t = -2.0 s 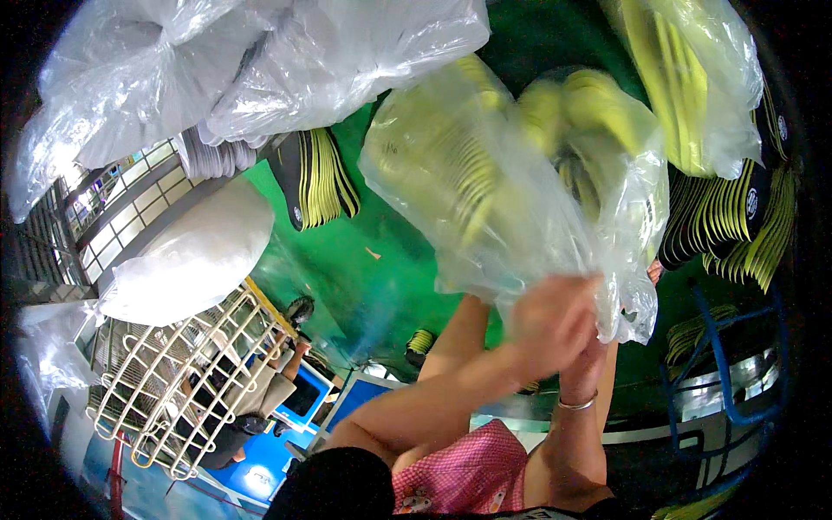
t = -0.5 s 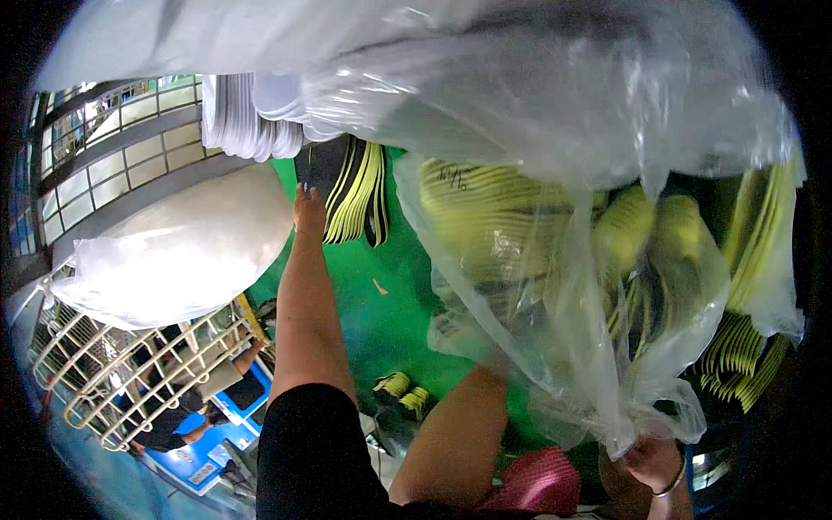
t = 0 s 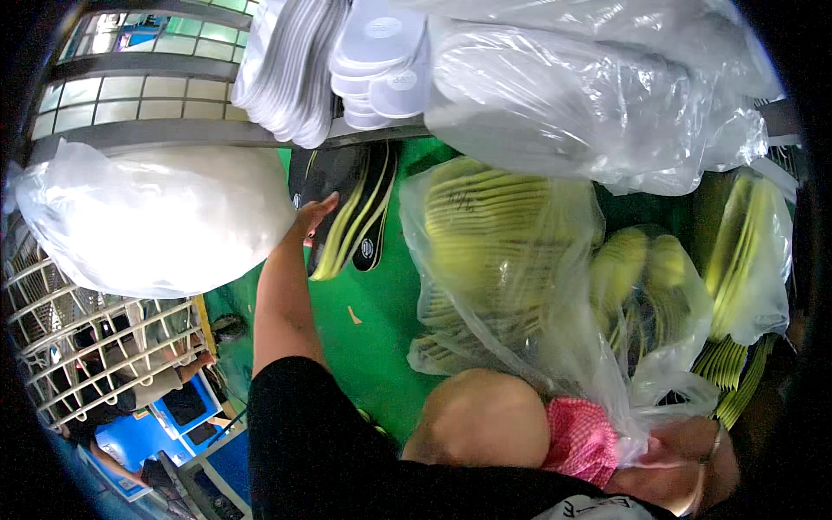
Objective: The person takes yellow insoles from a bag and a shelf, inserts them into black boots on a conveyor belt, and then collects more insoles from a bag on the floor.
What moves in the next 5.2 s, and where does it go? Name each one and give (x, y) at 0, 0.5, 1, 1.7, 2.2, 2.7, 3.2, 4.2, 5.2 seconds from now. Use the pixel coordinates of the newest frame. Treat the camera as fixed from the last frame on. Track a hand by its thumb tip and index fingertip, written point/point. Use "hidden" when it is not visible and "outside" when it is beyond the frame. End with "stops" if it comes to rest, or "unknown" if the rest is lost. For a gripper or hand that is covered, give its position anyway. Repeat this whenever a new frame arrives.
large clear bag of yellow insoles: (504, 266) (518, 225) stops
thick stack of black and yellow insoles: (345, 208) (356, 219) (374, 220) (412, 249) (501, 293) (499, 290) (497, 288) (456, 252) (445, 237)
thin stack of black and yellow insoles: (302, 175) (302, 175) (302, 175) (302, 175) (302, 175) (302, 175) (302, 175) (329, 177) (345, 200)
left hand: (339, 203)/(318, 207) (356, 209)/(352, 205) (379, 207)/(370, 198) (432, 305)/(398, 223) (496, 286)/(466, 211) (464, 246)/(479, 202) (458, 249)/(481, 204) (322, 209)/(305, 210) (316, 213)/(306, 214)
right hand: (639, 432)/(635, 403) (590, 311)/(558, 290) (476, 245)/(466, 245) (464, 268)/(455, 230) (537, 274)/(514, 252) (538, 273)/(518, 246) (536, 273)/(520, 247) (490, 290)/(484, 244) (483, 293)/(476, 251)

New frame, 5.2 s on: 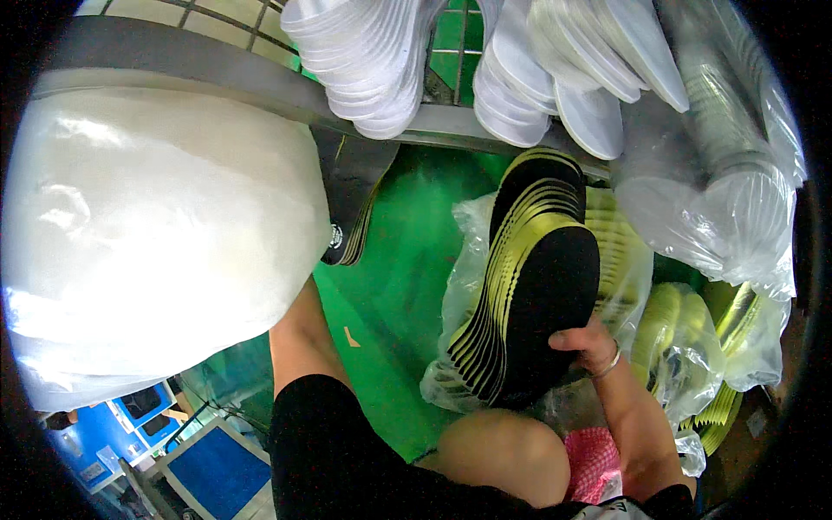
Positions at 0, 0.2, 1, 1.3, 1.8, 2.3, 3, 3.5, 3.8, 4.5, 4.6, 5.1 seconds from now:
thick stack of black and yellow insoles: (536, 286) (535, 284) (449, 301) (437, 265) (426, 244) (562, 317) stops
thin stack of black and yellow insoles: (351, 195) (351, 195) (342, 172) (363, 229) (363, 180) hidden hidden hidden hidden hidden hidden hidden
small clear bag of yellow insoles: (747, 331) (747, 331) (747, 331) (747, 331) (747, 331) (747, 331) (744, 329) (754, 339) (756, 342) (718, 292) (729, 304) (749, 328)
left hand: (310, 208)/(294, 207) (302, 221)/(289, 220) (337, 219)/(341, 212) (362, 276)/(368, 267) (349, 236)/(361, 238) (311, 238)/(286, 214) (522, 271)/(557, 210) (740, 316)/(723, 265) (737, 282)/(721, 276) (684, 273)/(682, 272) (676, 264)/(672, 263) (773, 310)/(774, 291)
right hand: (555, 345)/(536, 293) (556, 343)/(537, 288) (461, 329)/(477, 243) (440, 237)/(443, 232) (420, 219)/(463, 217) (689, 365)/(691, 335) (675, 387)/(679, 378) unknown

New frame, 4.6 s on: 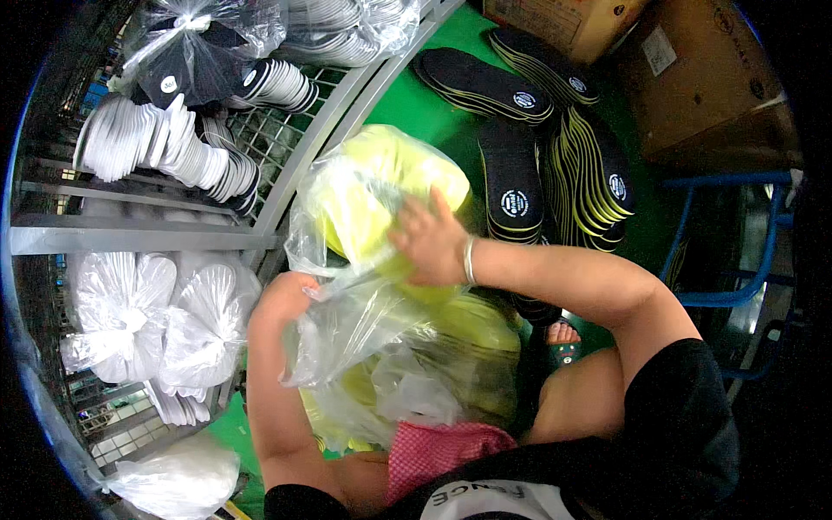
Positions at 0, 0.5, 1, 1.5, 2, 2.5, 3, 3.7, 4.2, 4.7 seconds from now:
small clear bag of yellow insoles: (380, 208) (372, 206) (431, 168) (431, 161) (386, 221) (395, 236) (387, 204) (402, 218) stops
left hand: (310, 294)/(317, 290) (292, 230)/(300, 202) (362, 215)/(360, 213) (446, 209)/(413, 187) (336, 185)/(256, 162) (399, 274)/(387, 235) (367, 272)/(342, 225) (278, 397)/(248, 327) (355, 513)/(368, 495) outside
right hand: (408, 279)/(390, 227) (371, 303)/(358, 240) (452, 122)/(445, 120) (478, 106)/(467, 103) (342, 297)/(331, 271) (359, 348)/(343, 336) (364, 267)/(351, 241) (508, 430)/(488, 405) (591, 455)/(575, 440) outside

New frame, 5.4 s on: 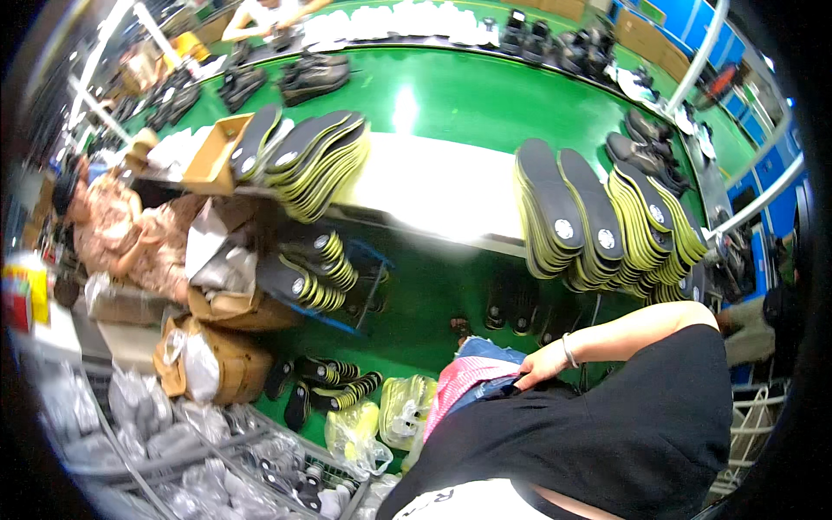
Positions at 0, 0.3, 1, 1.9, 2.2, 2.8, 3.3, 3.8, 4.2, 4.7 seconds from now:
black and brown boot: (643, 159) (643, 159) (643, 159) (643, 159) (629, 167) (610, 139) (606, 155) (493, 72) (445, 144) (441, 138)
black and brown boot: (649, 129) (649, 129) (649, 129) (649, 129) (649, 129) (636, 117) (635, 136) (528, 48) (485, 122) (473, 100)
left hand: (365, 482)/(366, 480) (368, 415)/(368, 414) (386, 52)/(392, 29) (466, 63)/(473, 57) (435, 193)/(423, 165) (436, 214)/(414, 177) (451, 213)/(437, 183) (473, 103)/(443, 100) (448, 180)/(418, 153) (442, 131)/(435, 102)
right hand: (511, 393)/(517, 394) (524, 344)/(526, 347) (523, 365)/(522, 364) (647, 165)/(654, 171) (651, 164)/(667, 172) (640, 137)/(645, 139) (638, 169)/(642, 164) (530, 86)/(537, 87) (464, 172)/(480, 177) (455, 129)/(456, 109)

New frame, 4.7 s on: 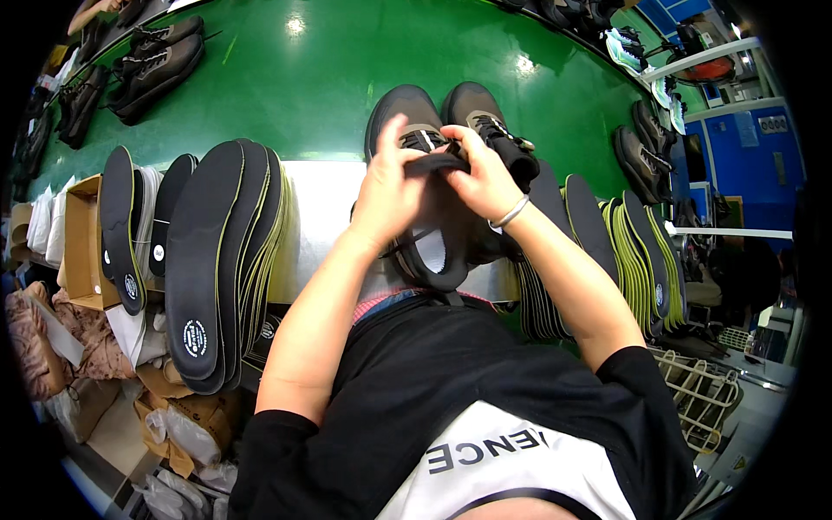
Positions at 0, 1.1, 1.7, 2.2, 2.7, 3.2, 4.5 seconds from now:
black and brown boot: (416, 186) (412, 192) (413, 193) (391, 190) stops
black and brown boot: (491, 146) (491, 146) (491, 146) (495, 169) (483, 201) (482, 201) (513, 195)
left hand: (419, 178)/(405, 122) (412, 152)/(393, 127) (413, 152)/(395, 127) (486, 171)/(489, 110) (475, 160)/(482, 130) unknown
right hand: (444, 176)/(442, 133) (424, 148)/(426, 156) (423, 147)/(425, 155) (518, 173)/(520, 129) (506, 162)/(494, 168) (506, 160)/(492, 167) (536, 141)/(522, 133)

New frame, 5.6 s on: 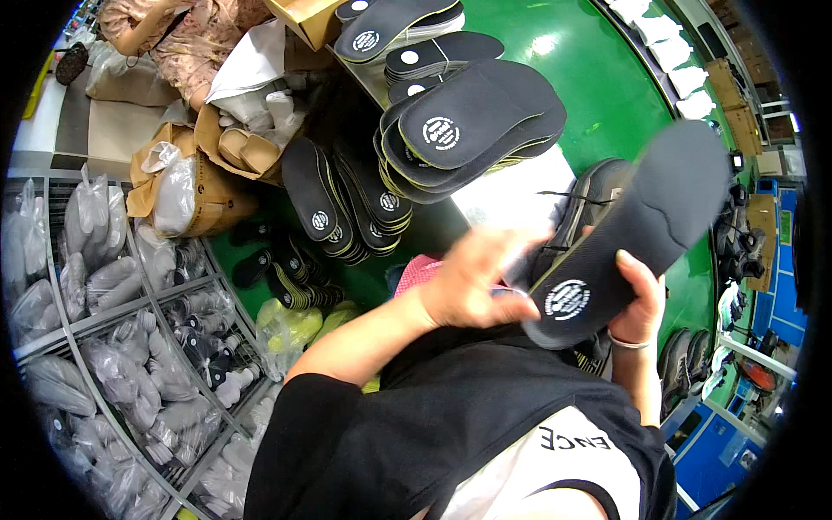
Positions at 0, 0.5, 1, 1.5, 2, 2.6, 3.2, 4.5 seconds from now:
black and brown boot: (581, 208) (581, 208) (581, 208) (581, 208) (581, 208) (581, 208) (581, 208) (587, 225)
black insole with yellow underside: (630, 237) (655, 283) (655, 284) (656, 286) (666, 270) (686, 326) (692, 349) (670, 380)
black insole with yellow underside: (373, 182) (373, 182) (367, 181) (364, 177) (534, 14) (757, 339) (732, 354) (705, 324)
left hand: (532, 302)/(530, 229) (397, 224)/(391, 210) (388, 227)/(382, 208) (365, 208)/(360, 202) (395, 225)/(395, 205) (647, 319)/(654, 293) (622, 367)/(647, 344) (647, 221)/(641, 206)
right hand: (631, 259)/(627, 221) (665, 293)/(659, 270) unknown

